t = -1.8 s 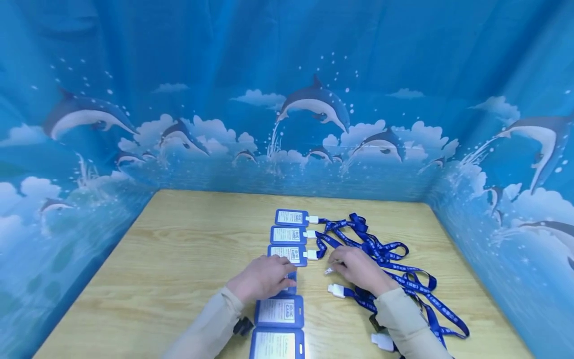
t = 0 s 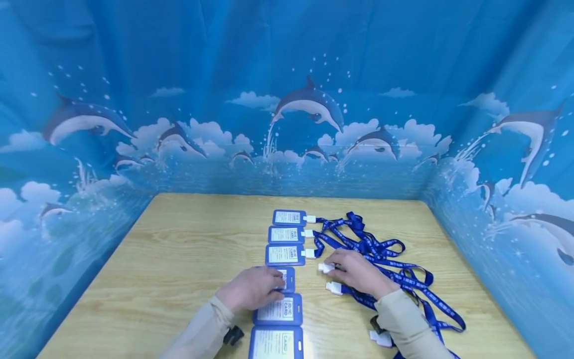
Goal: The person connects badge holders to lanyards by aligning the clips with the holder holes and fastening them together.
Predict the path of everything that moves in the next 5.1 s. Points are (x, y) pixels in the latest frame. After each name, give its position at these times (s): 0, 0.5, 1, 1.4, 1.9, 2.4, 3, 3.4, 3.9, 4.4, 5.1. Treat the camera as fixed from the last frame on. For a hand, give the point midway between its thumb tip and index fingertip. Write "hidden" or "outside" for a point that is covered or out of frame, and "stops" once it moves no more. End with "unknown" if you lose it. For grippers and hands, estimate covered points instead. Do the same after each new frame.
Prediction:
blue lanyard with white clip: (326, 267) (323, 270) (320, 275) (318, 276) stops
right hand: (325, 271) (321, 274) (319, 277) (316, 277) (312, 277) (311, 277) (308, 277) (310, 278) (309, 281) (308, 281) (313, 267)

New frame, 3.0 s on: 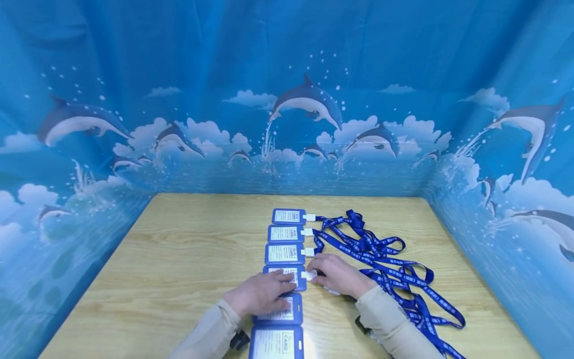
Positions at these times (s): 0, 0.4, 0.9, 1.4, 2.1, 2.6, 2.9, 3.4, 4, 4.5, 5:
blue lanyard with white clip: (334, 290) (334, 290) (334, 290) (334, 290) (334, 290) (333, 287) (331, 287) (332, 287) (334, 289) (333, 292) (326, 299)
left hand: (294, 297) (295, 297) (295, 297) (298, 296) (300, 292) (300, 289) (296, 286) (291, 310) (281, 334) stops
right hand: (308, 277) (310, 277) (308, 280) (308, 280) (313, 266) (329, 285) (329, 293) (328, 293) (331, 293) (330, 296) (323, 305)

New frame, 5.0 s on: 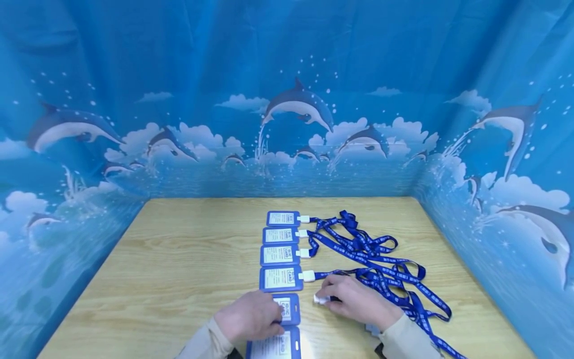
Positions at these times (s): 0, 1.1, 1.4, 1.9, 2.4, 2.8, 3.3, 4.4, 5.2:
blue lanyard with white clip: (322, 298) (316, 305) (314, 306) (313, 304) (312, 302) (311, 303) (311, 303) (316, 306) (316, 306)
left hand: (278, 334) (286, 334) (289, 332) (291, 332) (296, 329) (300, 323) stops
right hand: (319, 305) (314, 311) (312, 311) (311, 310) (310, 311) (310, 311) (311, 313) (326, 290) (357, 329)

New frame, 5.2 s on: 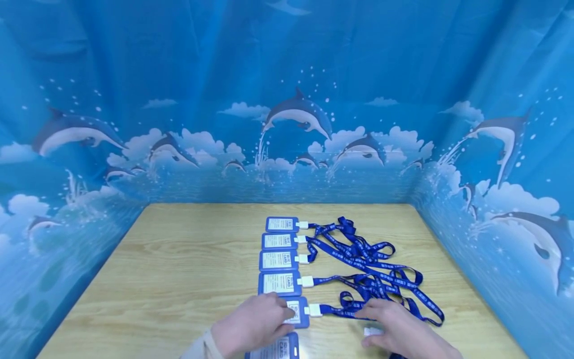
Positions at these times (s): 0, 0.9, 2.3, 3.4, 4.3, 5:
blue badge holder: (276, 350) (276, 350) hidden (297, 345) stops
blue lanyard with white clip: (373, 332) (374, 334) (348, 336) (337, 346) (329, 348) (329, 345)
left hand: (294, 328) (290, 343) unknown
right hand: (356, 333) (366, 344) (342, 344) (330, 353) (324, 355) (325, 352)

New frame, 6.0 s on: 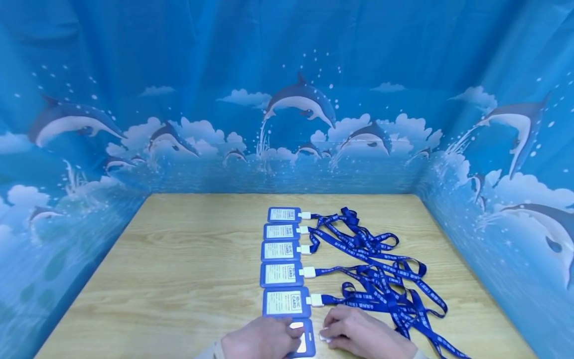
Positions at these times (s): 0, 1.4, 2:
left hand: outside (310, 358) (311, 358)

